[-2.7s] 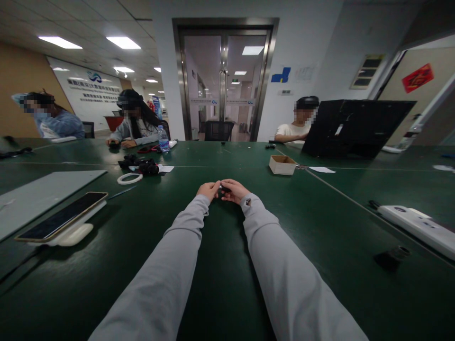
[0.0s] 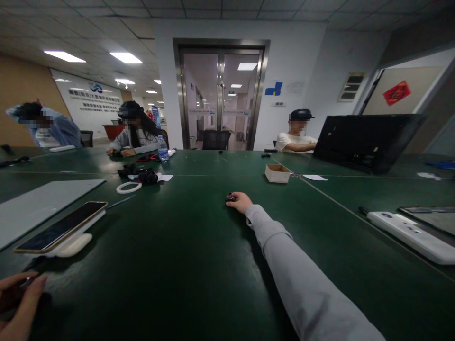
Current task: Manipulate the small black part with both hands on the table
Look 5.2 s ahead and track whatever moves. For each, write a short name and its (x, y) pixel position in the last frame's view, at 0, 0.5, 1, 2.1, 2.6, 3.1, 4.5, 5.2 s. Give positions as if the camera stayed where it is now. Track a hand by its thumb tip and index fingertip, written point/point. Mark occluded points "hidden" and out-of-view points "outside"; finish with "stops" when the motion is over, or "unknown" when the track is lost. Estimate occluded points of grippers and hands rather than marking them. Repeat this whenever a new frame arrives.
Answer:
small black part: (230, 198) (225, 194) (226, 193) (216, 194) stops
right hand: (226, 205)/(227, 200) (218, 198)/(223, 197) (219, 198)/(223, 195) (220, 195)/(219, 190) stops

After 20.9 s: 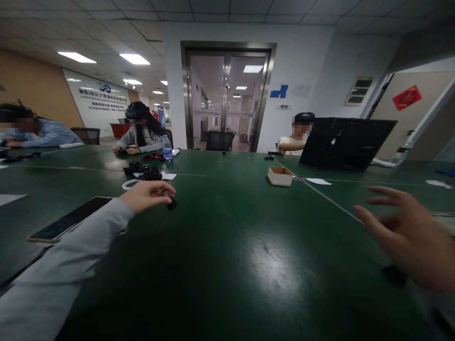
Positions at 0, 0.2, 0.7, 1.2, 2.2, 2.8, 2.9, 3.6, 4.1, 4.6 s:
small black part: (171, 201) (203, 190) (219, 194) stops
left hand: (180, 198)/(181, 191) (206, 187)/(204, 182) (219, 192)/(217, 190) (216, 193)/(213, 192) (216, 191)/(213, 196) (214, 190)/(212, 200) (215, 191)/(212, 199) (214, 190)/(213, 190) (215, 193)/(214, 190) (216, 194)/(215, 190)
right hand: (328, 203)/(332, 187) (238, 199)/(239, 193) (218, 190)/(221, 190) stops

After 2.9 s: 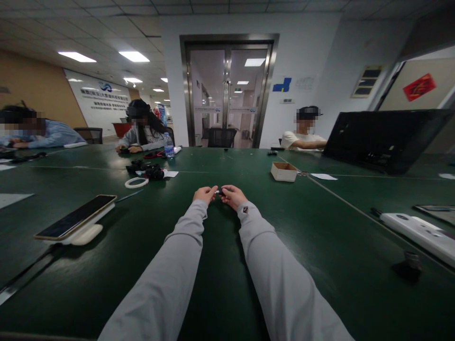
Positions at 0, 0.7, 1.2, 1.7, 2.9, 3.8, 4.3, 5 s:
left hand: (217, 187)/(214, 196) (216, 187)/(216, 187) stops

